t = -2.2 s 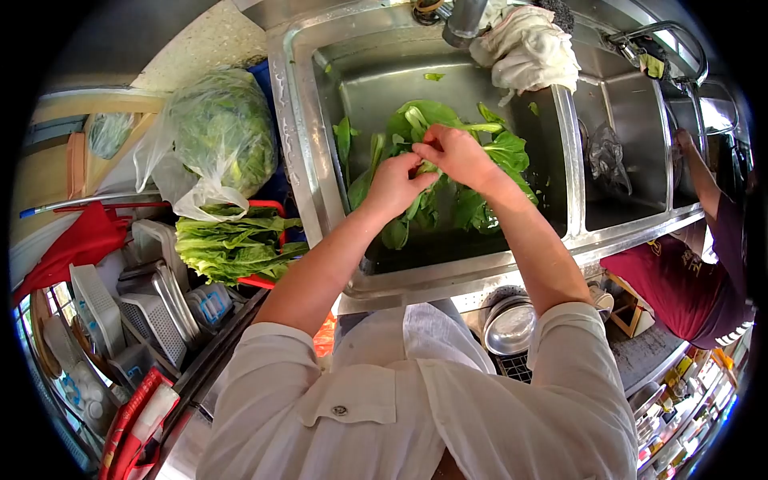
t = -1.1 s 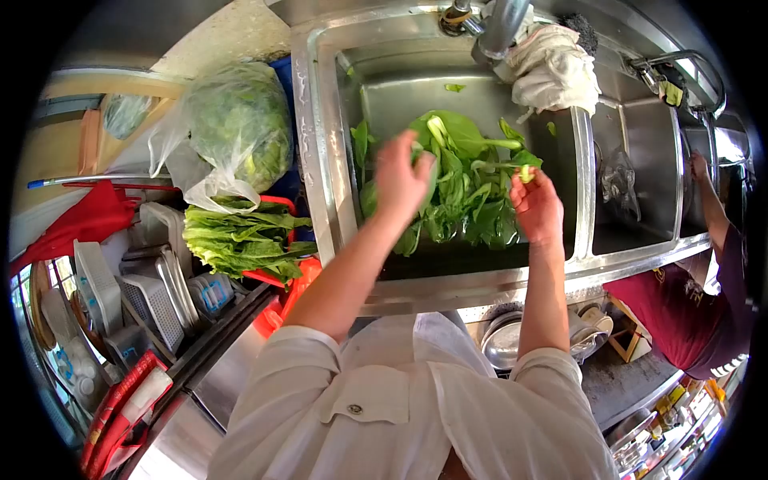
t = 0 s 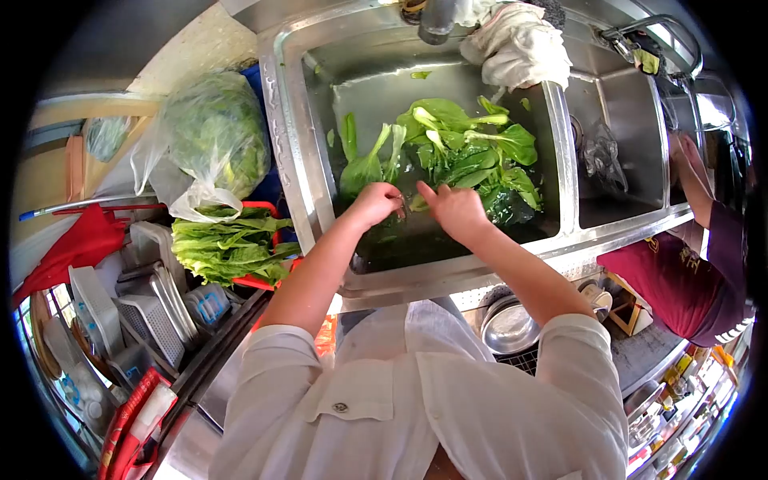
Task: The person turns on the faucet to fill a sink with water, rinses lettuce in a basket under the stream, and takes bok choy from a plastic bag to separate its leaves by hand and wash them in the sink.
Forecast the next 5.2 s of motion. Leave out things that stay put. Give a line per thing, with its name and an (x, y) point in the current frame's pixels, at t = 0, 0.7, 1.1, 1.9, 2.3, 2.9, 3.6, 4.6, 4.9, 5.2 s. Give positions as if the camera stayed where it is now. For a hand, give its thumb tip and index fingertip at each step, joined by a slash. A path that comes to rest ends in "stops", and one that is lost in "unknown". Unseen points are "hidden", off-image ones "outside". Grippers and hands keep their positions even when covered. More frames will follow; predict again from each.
bok choy head: (394, 218) (422, 188) (407, 208) (400, 201) (408, 193) (409, 209) (415, 234) hidden hidden hidden
bok choy stem scraps: hidden hidden hidden hidden (427, 155) (461, 188) (507, 238) hidden hidden hidden
left hand: (403, 207)/(403, 206) (420, 170)/(415, 162) (407, 188)/(408, 181) (407, 169)/(406, 164) (415, 167)/(419, 172) (429, 167)/(427, 178) (419, 208)/(414, 170) (312, 279)/(321, 253) (218, 297)/(207, 278) (184, 289)/(172, 275)
right hand: (438, 210)/(430, 188) (426, 182)/(423, 162) (450, 164)/(448, 147) (440, 160)/(444, 148) (431, 152)/(425, 163) (426, 162)/(432, 162) (521, 219)/(499, 224) (510, 379)/(506, 373) (266, 257)/(260, 241) (181, 205)/(178, 200)

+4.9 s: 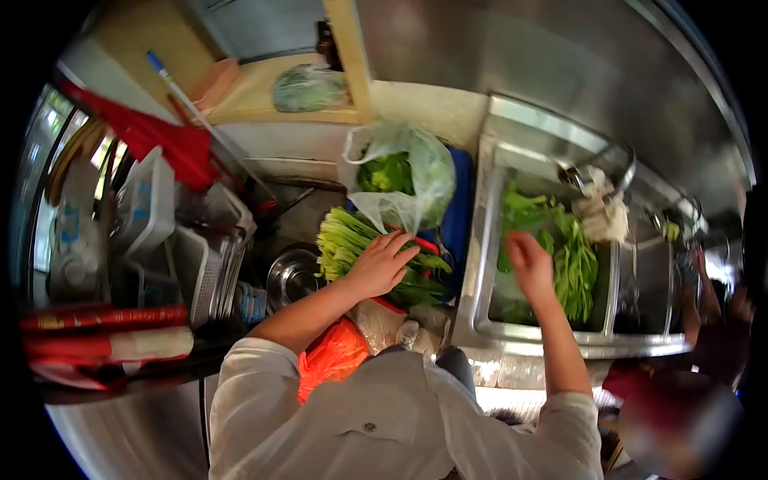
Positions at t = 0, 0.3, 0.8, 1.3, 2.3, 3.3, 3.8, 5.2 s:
bok choy head: hidden hidden hidden (402, 153) (548, 254) (534, 255) (523, 273) (527, 281)
bok choy head: hidden hidden hidden hidden (562, 257) (549, 282) (541, 289) hidden
left hand: (404, 270)/(418, 248) (357, 247)/(362, 227) (305, 294)/(304, 283) (339, 243)/(341, 234) (556, 268)/(558, 248) (544, 258)/(536, 248) (531, 274)/(526, 265) (539, 283)/(536, 281)
right hand: (511, 250)/(509, 241) (384, 191)/(380, 186) (378, 183)/(372, 181) (400, 160)/(392, 145) (561, 259)/(565, 238) (552, 270)/(547, 261) (541, 276)/(536, 271) (541, 270)/(535, 274)

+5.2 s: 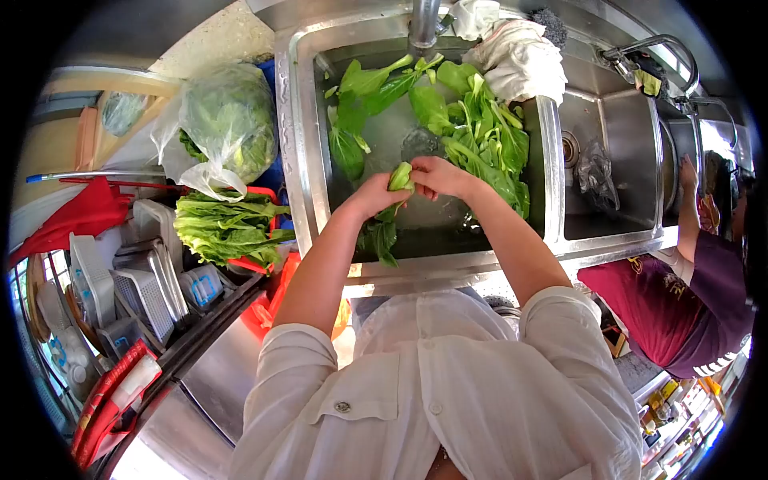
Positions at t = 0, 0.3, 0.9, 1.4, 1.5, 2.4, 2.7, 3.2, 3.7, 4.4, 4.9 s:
bok choy head: (394, 194) (401, 195) (406, 177) (386, 164) (391, 165) (403, 185) (412, 195) (407, 188) (400, 200) (403, 173) hidden
bok choy stem scraps: hidden hidden hidden (455, 158) hidden hidden hidden hidden hidden (481, 207) (465, 369)
left hand: (412, 193)/(411, 190) (416, 198)/(413, 190) (428, 182)/(424, 182) (407, 167)/(394, 147) (412, 171)/(397, 147) (399, 171)/(395, 157) (401, 193)/(403, 187) (415, 181)/(409, 174) (411, 190)/(410, 187) (433, 207)/(419, 166) (415, 179)/(420, 159)
right hand: (411, 174)/(409, 179) (419, 176)/(416, 180) (420, 172)/(431, 166) (456, 135)/(442, 143) (423, 147)/(422, 149) (406, 168)/(409, 158) (416, 186)/(411, 177) (420, 175)/(419, 169) (427, 187)/(420, 177) (485, 195)/(471, 194) (476, 362)/(470, 360)

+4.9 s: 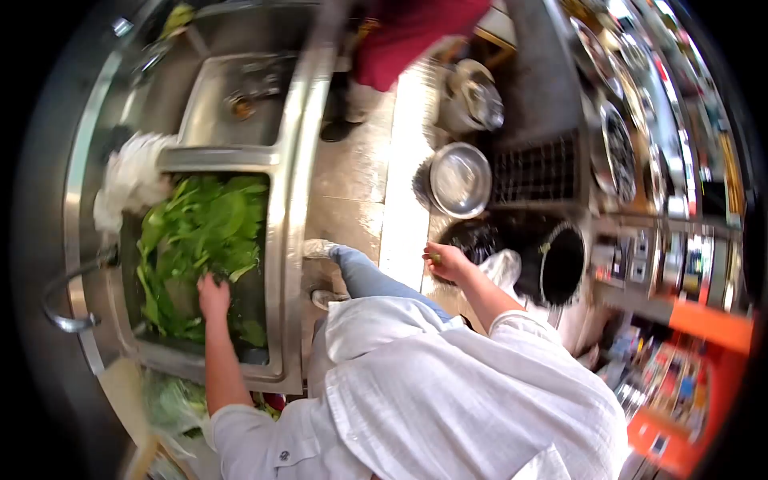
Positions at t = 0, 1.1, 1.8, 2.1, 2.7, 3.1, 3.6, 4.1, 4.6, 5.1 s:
bok choy head: hidden hidden (176, 414) (172, 405) (191, 433) (190, 352) (191, 316) (190, 342) (212, 359) (219, 364)
left hand: (222, 282)/(210, 273) (238, 435)/(225, 433) (226, 433)/(223, 431) (233, 431)/(230, 431) (200, 421)/(182, 425) (196, 344)/(184, 334) (188, 324)/(182, 319) (186, 332)/(171, 324) (197, 360)/(188, 355) (205, 366)/(197, 362)
right hand: (430, 243)/(425, 249) (198, 424)/(195, 421) (189, 408)/(184, 404) (176, 406)/(166, 391) (181, 423)/(188, 407) (189, 351)/(166, 334) (198, 306)/(168, 303) (186, 328)/(166, 315) outside outside

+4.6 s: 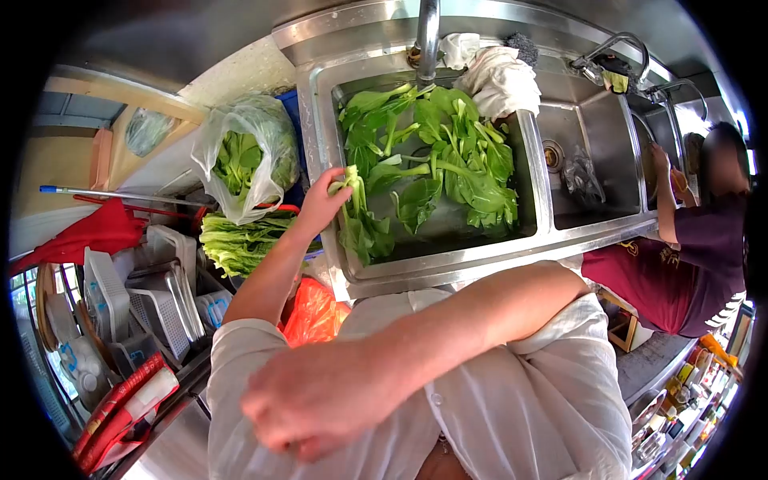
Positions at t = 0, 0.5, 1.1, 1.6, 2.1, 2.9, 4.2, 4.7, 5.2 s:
bok choy head: (359, 210) (354, 218) (356, 211) (370, 192) (394, 189) (401, 197) (404, 192) (407, 186) (412, 185)
left hand: (351, 190)/(345, 174) (343, 200)/(338, 185) (350, 195)/(343, 174) (367, 182)/(359, 159) (394, 187)/(387, 171) (400, 179)/(396, 174) (413, 184)/(406, 180) (413, 176)/(411, 174) (420, 186)/(416, 178)
right hand: (306, 441)/(289, 432) outside/(266, 463) (308, 438)/(304, 423) (320, 349)/(312, 332) (401, 186)/(399, 160) (413, 188)/(411, 177) (415, 189)/(409, 177) (420, 182)/(414, 173) (423, 170)/(421, 178)

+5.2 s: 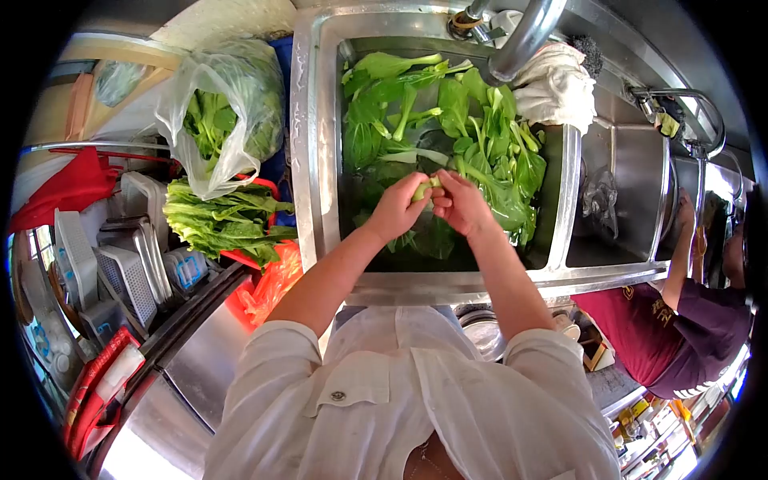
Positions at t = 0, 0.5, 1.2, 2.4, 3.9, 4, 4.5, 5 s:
clear plastic bag of bok choy: (222, 114) (222, 114) (222, 114) (201, 116) (153, 146) (143, 152) (142, 140) (142, 140)
bok choy head: (424, 196) (421, 213) hidden hidden hidden hidden hidden hidden
loose bok choy leaf: hidden hidden hidden hidden (192, 143) (188, 147) (281, 140) hidden
bok choy head: hidden hidden hidden hidden hidden hidden (182, 139) (121, 173)
left hand: (431, 193)/(428, 181) (406, 227)/(409, 184) (300, 302)/(310, 297) (183, 202)/(182, 186) (162, 213)/(159, 205) (151, 208)/(148, 198) (191, 172)/(196, 158) (120, 166)/(114, 148)
right hand: (439, 172)/(434, 180) (527, 193)/(516, 193) (419, 362)/(417, 358) (187, 166)/(187, 160) (190, 145)/(197, 133) (177, 139)/(183, 129) (270, 144)/(283, 121) (123, 184)/(110, 162)

